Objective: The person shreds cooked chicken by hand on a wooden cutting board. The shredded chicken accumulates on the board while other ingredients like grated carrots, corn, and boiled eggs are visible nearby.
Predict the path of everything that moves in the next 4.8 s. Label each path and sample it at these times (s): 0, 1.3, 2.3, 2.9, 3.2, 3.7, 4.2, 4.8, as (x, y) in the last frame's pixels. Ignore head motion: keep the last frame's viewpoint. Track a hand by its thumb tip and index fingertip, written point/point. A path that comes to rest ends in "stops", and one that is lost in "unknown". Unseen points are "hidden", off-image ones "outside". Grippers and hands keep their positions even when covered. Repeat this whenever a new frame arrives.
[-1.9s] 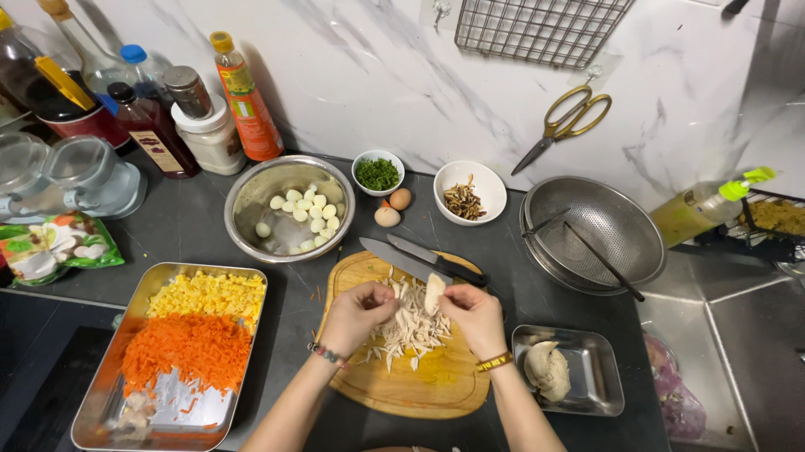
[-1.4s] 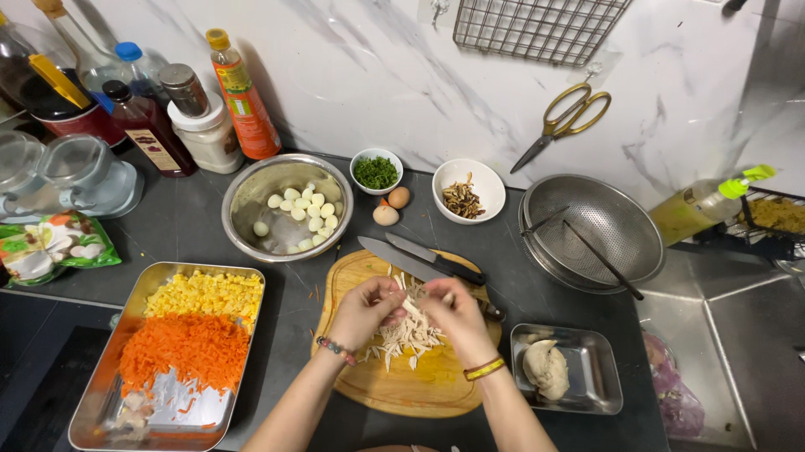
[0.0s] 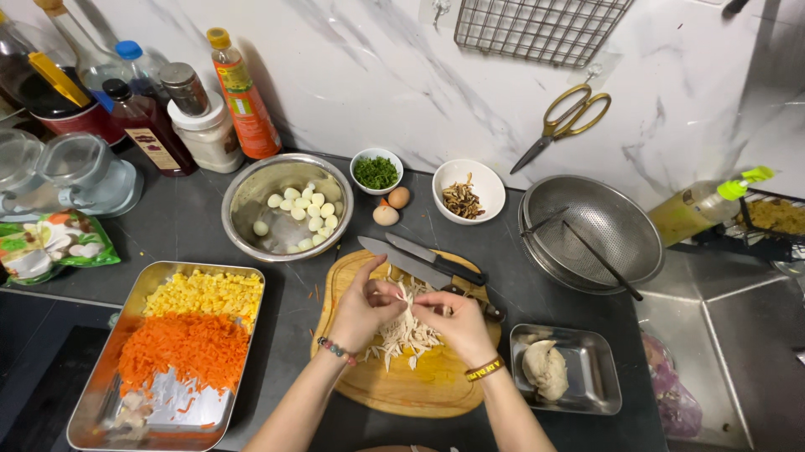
cooked chicken piece: (409, 299) hidden (399, 289) (407, 299) (371, 276) (402, 291) stops
left hand: (406, 309)/(385, 259) (392, 313)/(395, 298) (403, 300)/(394, 291) (407, 311)/(403, 299) (374, 284)/(366, 273) (406, 302)/(398, 288) stops
right hand: (410, 310)/(412, 302) (424, 306)/(421, 289) (433, 299)/(434, 288) (413, 305)/(415, 297) (425, 311)/(427, 297) (413, 300)/(412, 291) (405, 302)/(407, 291) (406, 304)/(409, 296)

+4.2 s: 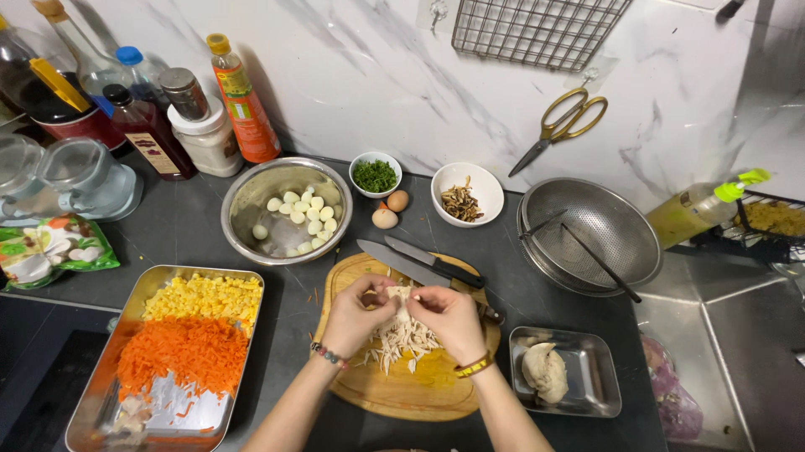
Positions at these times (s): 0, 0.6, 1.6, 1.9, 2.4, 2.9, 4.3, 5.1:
cooked chicken piece: (399, 295) (401, 295) (393, 296) (401, 301) (391, 292) (397, 308) (403, 303) (405, 316)
left hand: (400, 304)/(393, 287) (405, 307)/(394, 288) (398, 306)/(382, 283) (408, 310)/(395, 286) (395, 305)/(384, 278) (410, 319)/(404, 291) (414, 316)/(410, 308) (404, 309)/(404, 309)
right hand: (404, 305)/(406, 293) (405, 307)/(408, 298) (424, 309)/(424, 302) (407, 308)/(409, 302) (419, 310)/(422, 302) (407, 317)/(412, 309) (414, 304)/(411, 294) (426, 307)/(427, 304)

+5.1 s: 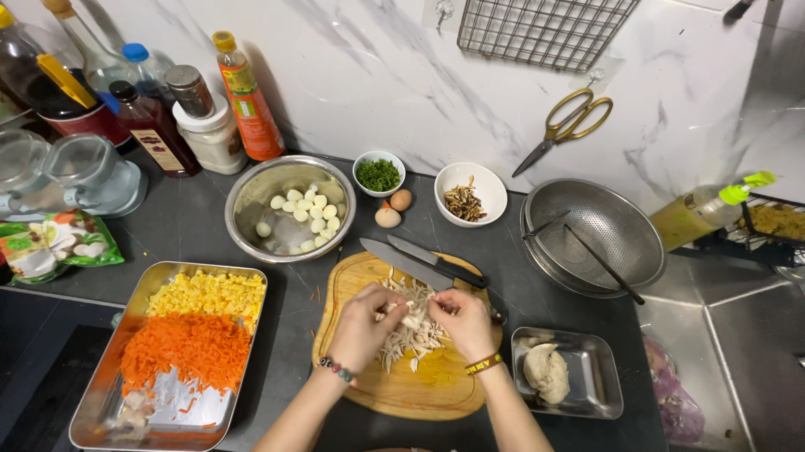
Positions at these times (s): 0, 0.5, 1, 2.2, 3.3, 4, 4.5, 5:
cooked chicken piece: (407, 314) (385, 306) (363, 298) (421, 308) (415, 320) stops
left hand: (407, 307)/(406, 307) (395, 314)/(387, 302) (377, 307)/(364, 295) (421, 323)/(413, 310) (410, 332)/(406, 318) (414, 322)/(408, 311) (409, 322)/(404, 312) (409, 327)/(404, 316)
right hand: (429, 306)/(429, 303) (424, 310)/(425, 301) (424, 319)/(425, 301) (423, 325)/(424, 313) (409, 328)/(413, 321) (418, 322)/(417, 315) (410, 323)/(413, 320) (420, 322)/(424, 311)

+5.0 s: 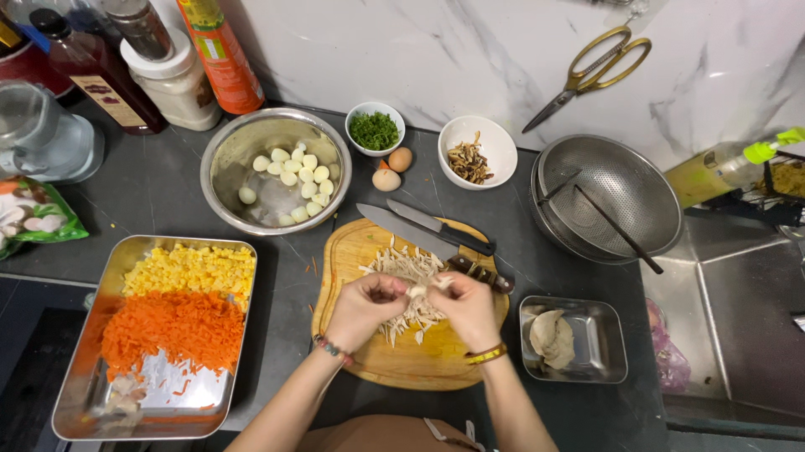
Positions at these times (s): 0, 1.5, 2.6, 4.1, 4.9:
left hand: (416, 302)/(409, 289) (414, 295)/(409, 279) (423, 287)/(417, 278) (418, 293)/(415, 288) (385, 283)/(378, 277)
right hand: (425, 294)/(429, 282) (422, 295)/(431, 277) (430, 292)/(436, 277) (426, 292)/(428, 290) (444, 286)/(445, 276)

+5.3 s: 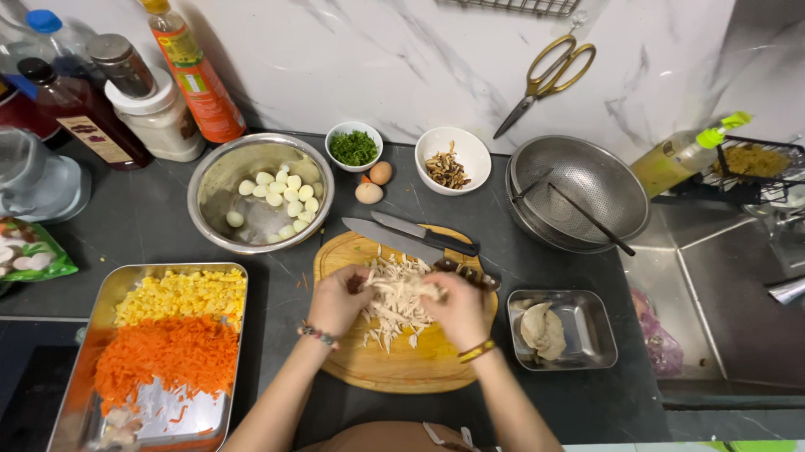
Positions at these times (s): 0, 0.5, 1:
left hand: (374, 293)/(372, 279) (396, 311)/(392, 276) (383, 309)/(385, 279)
right hand: (420, 303)/(421, 283) (403, 313)/(410, 279) (423, 308)/(418, 277)

